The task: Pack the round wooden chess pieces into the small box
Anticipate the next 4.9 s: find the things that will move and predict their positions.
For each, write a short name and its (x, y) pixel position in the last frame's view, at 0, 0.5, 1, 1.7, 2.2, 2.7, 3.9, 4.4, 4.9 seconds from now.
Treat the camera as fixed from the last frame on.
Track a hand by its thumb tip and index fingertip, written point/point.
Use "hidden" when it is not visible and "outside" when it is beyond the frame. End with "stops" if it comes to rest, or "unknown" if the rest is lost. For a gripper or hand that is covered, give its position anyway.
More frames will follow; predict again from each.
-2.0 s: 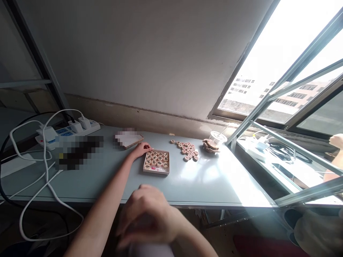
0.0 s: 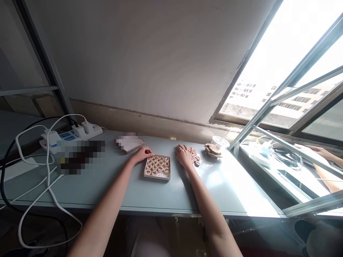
round wooden chess piece: hidden (170, 160) (166, 174) (160, 173) stops
round wooden chess piece: hidden hidden hidden hidden (174, 172) (168, 172) stops
right hand: (178, 151)/(176, 148) (169, 162)/(168, 158) (166, 174)/(166, 174) (178, 155)/(180, 150) (172, 173)/(174, 171) (167, 175)/(166, 170) unknown

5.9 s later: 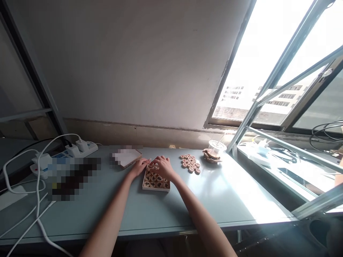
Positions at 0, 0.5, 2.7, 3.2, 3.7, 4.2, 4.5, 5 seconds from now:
left hand: (150, 159)/(149, 165) (153, 166)/(152, 165) (152, 168)/(147, 173) (152, 167)/(146, 172) (155, 167)/(146, 172) (156, 167)/(147, 173) (151, 167)/(147, 173) (148, 168)/(147, 173)
right hand: (149, 168)/(150, 164) (183, 163)/(181, 160) (164, 164)/(165, 162) (166, 164)/(166, 159) (163, 166)/(164, 161) (185, 159)/(185, 155) (183, 159)/(182, 159) (171, 162)/(170, 160)

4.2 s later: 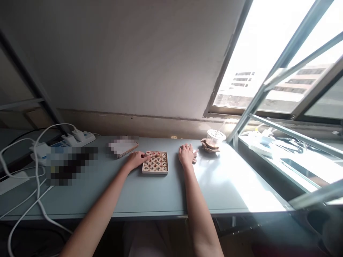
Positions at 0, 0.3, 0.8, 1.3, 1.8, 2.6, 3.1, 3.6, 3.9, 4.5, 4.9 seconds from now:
round wooden chess piece: hidden hidden hidden hidden hidden (171, 151) (144, 158) stops
round wooden chess piece: hidden hidden hidden hidden hidden hidden hidden hidden hidden (163, 153) (150, 157)
left hand: (152, 157)/(144, 162) (148, 157)/(144, 163) (144, 158)/(144, 162) (144, 158)/(143, 163) (144, 158)/(143, 163) (144, 156)/(141, 162) (147, 154)/(141, 162) stops
right hand: (183, 149)/(183, 146) (181, 149)/(180, 149) (167, 152)/(168, 150) (163, 154)/(163, 154) (172, 151)/(173, 145) (172, 150)/(172, 150) (150, 159)/(148, 156) (183, 153)/(183, 150) (181, 152)/(178, 147) (164, 153)/(163, 151) (152, 160)/(149, 157)

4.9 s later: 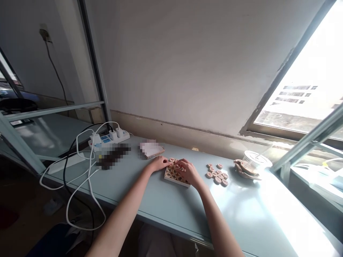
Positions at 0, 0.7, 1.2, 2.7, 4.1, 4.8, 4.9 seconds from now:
round wooden chess piece: hidden hidden (196, 163) (182, 164) stops
right hand: (177, 168)/(174, 165) (205, 166)/(202, 163) (195, 162)/(195, 162) (193, 167)/(192, 164) (183, 166)/(182, 163) stops

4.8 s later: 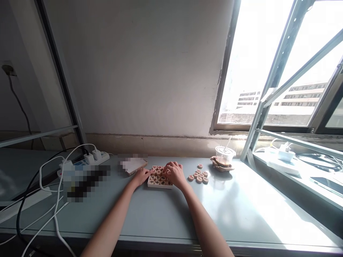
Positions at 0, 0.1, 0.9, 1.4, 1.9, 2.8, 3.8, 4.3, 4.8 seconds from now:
round wooden chess piece: hidden hidden hidden (179, 166) (153, 175) stops
round wooden chess piece: (191, 177) (191, 177) (191, 177) (191, 177) (191, 177) (191, 177) (191, 177) (189, 176) (163, 172)
left hand: (154, 170)/(146, 177) (154, 170)/(146, 176) (154, 175)/(146, 180) (153, 175)/(147, 181) (149, 174)/(146, 181) (152, 171)/(146, 180) (154, 173)/(146, 180) (154, 176)/(146, 180) (153, 175)/(144, 185)
right hand: (163, 173)/(164, 172) (164, 171)/(165, 170) (187, 164)/(185, 162) (181, 165)/(179, 164) (154, 177)/(151, 174) (155, 177)/(153, 178) (162, 168)/(159, 169) (191, 175)/(189, 172) (164, 172)/(165, 171)

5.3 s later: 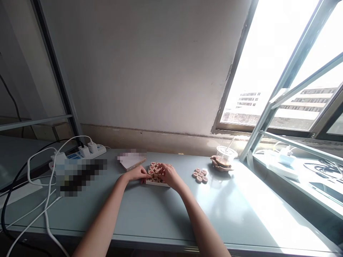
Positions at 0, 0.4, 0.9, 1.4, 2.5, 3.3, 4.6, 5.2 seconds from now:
round wooden chess piece: hidden hidden (185, 174) (174, 167) (164, 173) stops
round wooden chess piece: hidden hidden hidden hidden (196, 172) (182, 170) (170, 174) (170, 174)
right hand: (160, 174)/(158, 169) (191, 174)/(189, 167) (187, 175)/(183, 173) (173, 168)/(170, 167) (166, 174)/(167, 174) (188, 172)/(180, 170) (191, 173)/(195, 165) (183, 171)/(180, 170)

